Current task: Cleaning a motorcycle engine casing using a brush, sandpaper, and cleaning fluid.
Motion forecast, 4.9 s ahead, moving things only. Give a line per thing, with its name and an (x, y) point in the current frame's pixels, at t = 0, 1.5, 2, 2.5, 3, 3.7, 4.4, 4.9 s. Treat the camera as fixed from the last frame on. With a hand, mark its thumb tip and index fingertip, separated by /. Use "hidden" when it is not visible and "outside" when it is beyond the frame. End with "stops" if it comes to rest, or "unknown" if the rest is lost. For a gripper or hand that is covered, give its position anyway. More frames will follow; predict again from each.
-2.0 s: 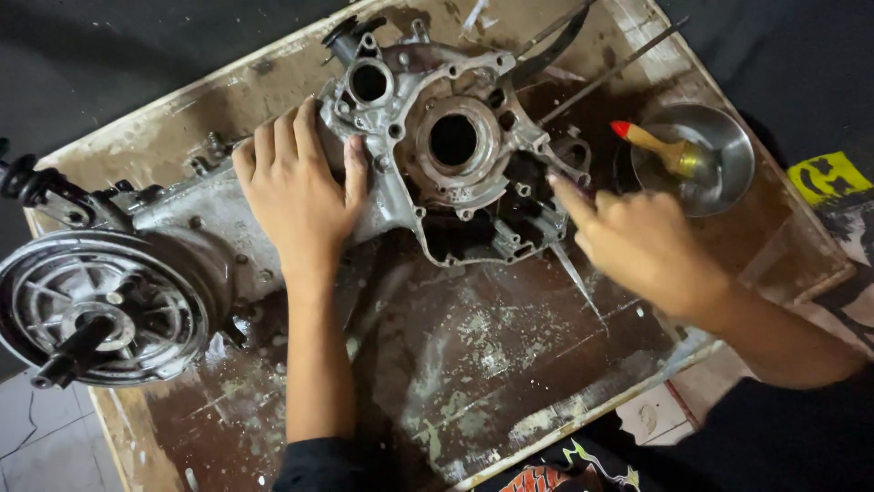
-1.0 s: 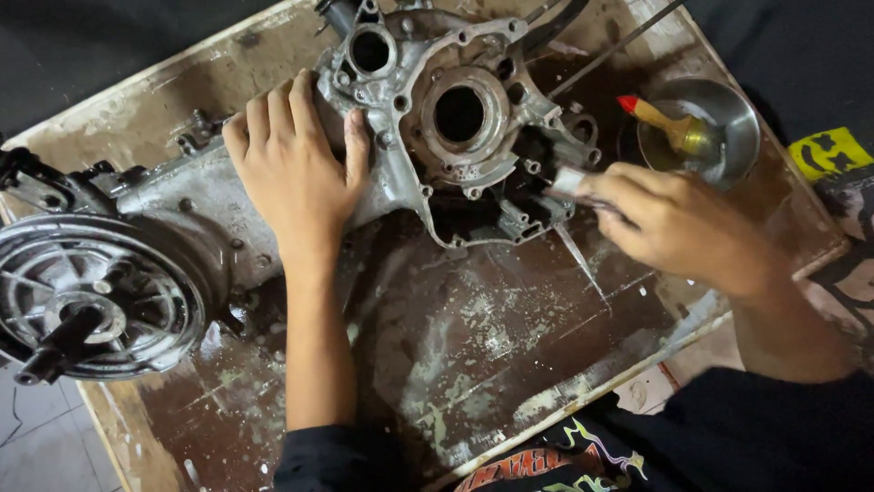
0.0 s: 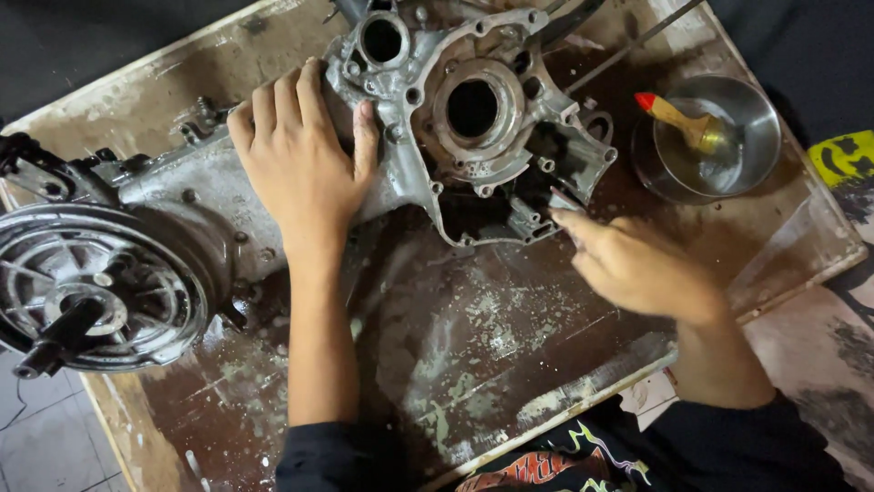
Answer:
small folded piece of sandpaper: (563, 204) (556, 199) (708, 161) (638, 185) (561, 210) (562, 206) (562, 202) (547, 209)
right hand: (577, 248)/(553, 203) (568, 240)/(550, 202) (702, 170)/(689, 150) (673, 160)/(668, 140) (590, 237)/(574, 212) (564, 210)/(540, 207) (567, 247)/(553, 229) (557, 239)/(550, 235)

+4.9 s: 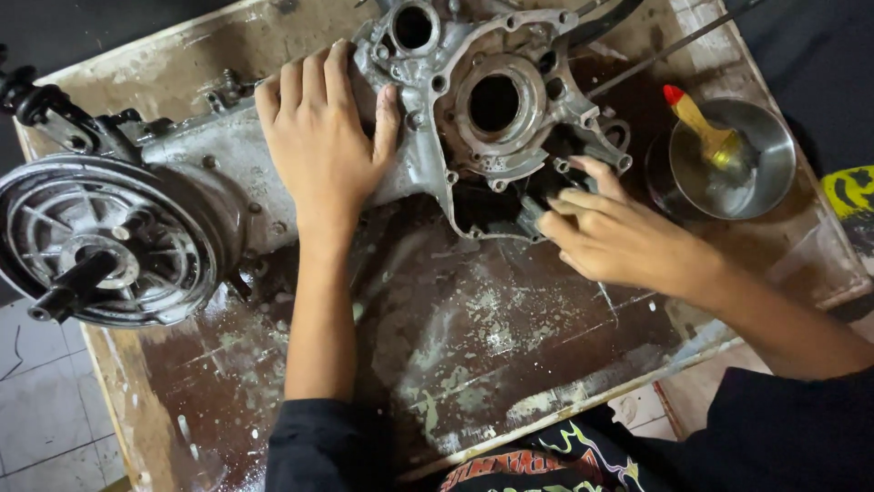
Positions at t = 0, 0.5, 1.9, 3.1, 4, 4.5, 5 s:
small folded piece of sandpaper: (560, 205) (588, 187) hidden hidden hidden hidden hidden
left hand: (388, 84)/(331, 38) (388, 80)/(329, 38) (391, 83)/(345, 55) (407, 75)/(317, 67) (406, 75)/(321, 55) (408, 72)/(323, 61) (409, 66)/(320, 40)
right hand: (568, 236)/(562, 231) (613, 209)/(610, 220) (670, 220)/(670, 219) (582, 226)/(543, 210) (489, 242)/(476, 231) (481, 235)/(479, 228) (477, 236)/(480, 235)

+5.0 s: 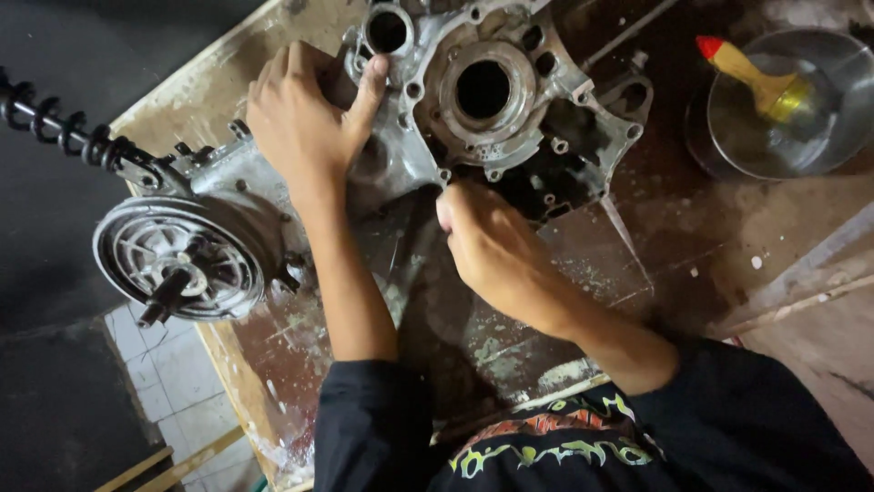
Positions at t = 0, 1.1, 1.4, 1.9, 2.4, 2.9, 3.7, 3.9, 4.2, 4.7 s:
small folded piece of sandpaper: hidden (457, 119) (477, 127) (478, 160) hidden hidden (396, 153) (418, 202) (443, 242) (767, 110)
left hand: (379, 65)/(297, 54) (370, 60)/(296, 72) (369, 59)/(294, 71) (368, 60)/(301, 79) (367, 60)/(299, 79) (367, 58)/(299, 78) (362, 61)/(295, 76) (365, 60)/(296, 75) (366, 60)/(299, 73) (364, 56)/(292, 60)
right hand: (464, 226)/(462, 227) (494, 154)/(456, 145) (528, 147)/(484, 131) (514, 182)/(471, 166) (537, 149)/(511, 134) (462, 156)/(436, 145) (442, 163)/(404, 173) (456, 208)/(421, 207) (481, 239)/(454, 237) (736, 117)/(742, 108)

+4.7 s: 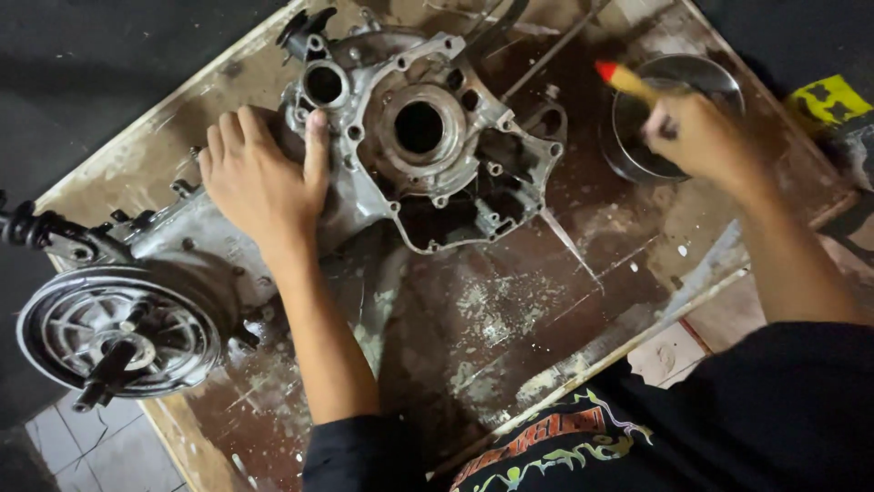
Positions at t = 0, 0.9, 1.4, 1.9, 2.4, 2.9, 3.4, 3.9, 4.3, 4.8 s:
small folded piece of sandpaper: (665, 128) (656, 137) (651, 141) (512, 163) (420, 255) (424, 255) (406, 245) (370, 181) (397, 204) (385, 175)
left hand: (317, 112)/(248, 121) (316, 114)/(254, 127) (306, 115)/(248, 132) (304, 119)/(246, 135) (306, 121)/(246, 139) (314, 116)/(253, 133) (318, 125)/(266, 140) (319, 141)/(251, 116) stops
right hand: (643, 137)/(646, 129) (650, 130)/(649, 129) (629, 158)/(636, 150) (504, 176)/(523, 169) (420, 242)/(402, 240) (416, 229)/(401, 230) (423, 261)/(413, 243) (378, 222)/(364, 186) (407, 228)/(390, 199) (389, 224)/(378, 182)

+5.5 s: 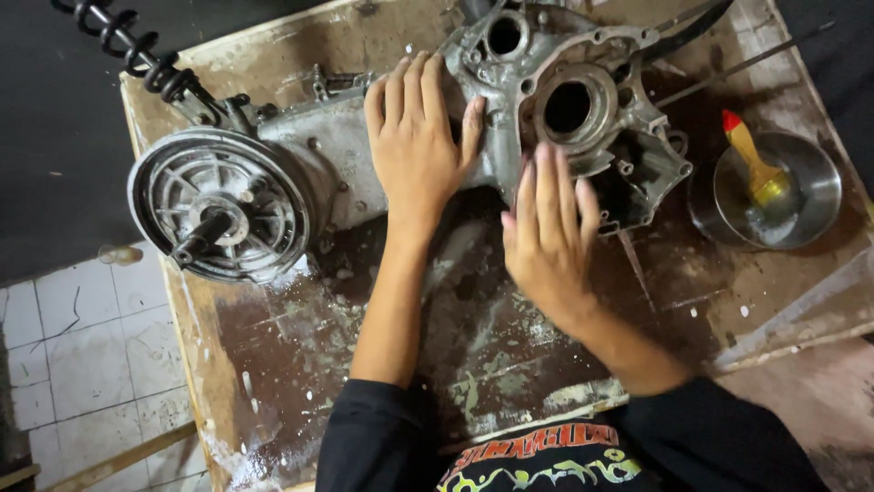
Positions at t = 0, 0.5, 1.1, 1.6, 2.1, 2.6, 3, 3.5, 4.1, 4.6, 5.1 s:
small folded piece of sandpaper: (524, 171) (517, 146) (505, 166) (563, 194) (629, 150) (752, 193) (752, 192) (751, 191) (610, 214) (645, 189) (657, 203)
left hand: (476, 94)/(428, 52) (474, 94)/(428, 51) (475, 93)/(432, 51) (479, 92)/(434, 50) (484, 99)/(440, 51) (625, 204)/(617, 155) (587, 179)/(585, 172) (451, 105)/(426, 78) (426, 81)/(368, 37) (426, 81)/(390, 40) (431, 77)/(396, 60)
right hand: (505, 206)/(532, 161) (516, 179)/(526, 135) (518, 206)/(522, 166) (557, 215)/(570, 172) (608, 185)/(640, 132) (752, 204)/(765, 183) (715, 211)/(712, 200) (734, 208)/(737, 173) (622, 218)/(614, 206) (657, 193)/(643, 177) (666, 212)/(638, 199)

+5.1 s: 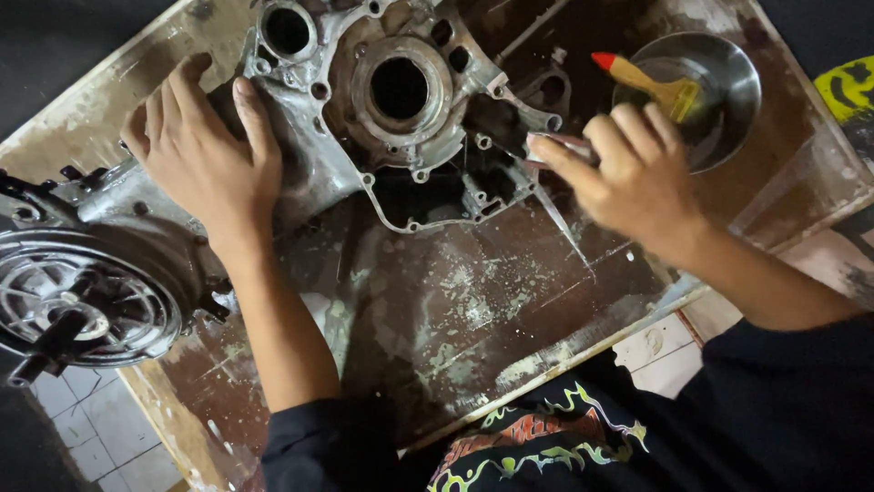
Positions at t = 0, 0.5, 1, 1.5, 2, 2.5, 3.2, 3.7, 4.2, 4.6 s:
small folded piece of sandpaper: (553, 148) (541, 147) (517, 171) (516, 191) (497, 193) (511, 176) (565, 151) (610, 131) (465, 187) (467, 179)
left hand: (230, 89)/(202, 76) (231, 97)/(213, 93) (229, 97)/(216, 84) (239, 95)/(215, 87) (238, 95)/(213, 83) (232, 97)/(213, 83) (235, 91)/(204, 79) (237, 88)/(205, 72) stops
right hand: (569, 153)/(529, 149) (578, 162)/(538, 142) (535, 210)/(515, 171) (503, 234)/(507, 193) (505, 219)/(498, 188) (512, 207)/(509, 167) (645, 146)/(643, 131) (607, 136)/(595, 110) (494, 207)/(468, 196) (466, 226)/(444, 217)

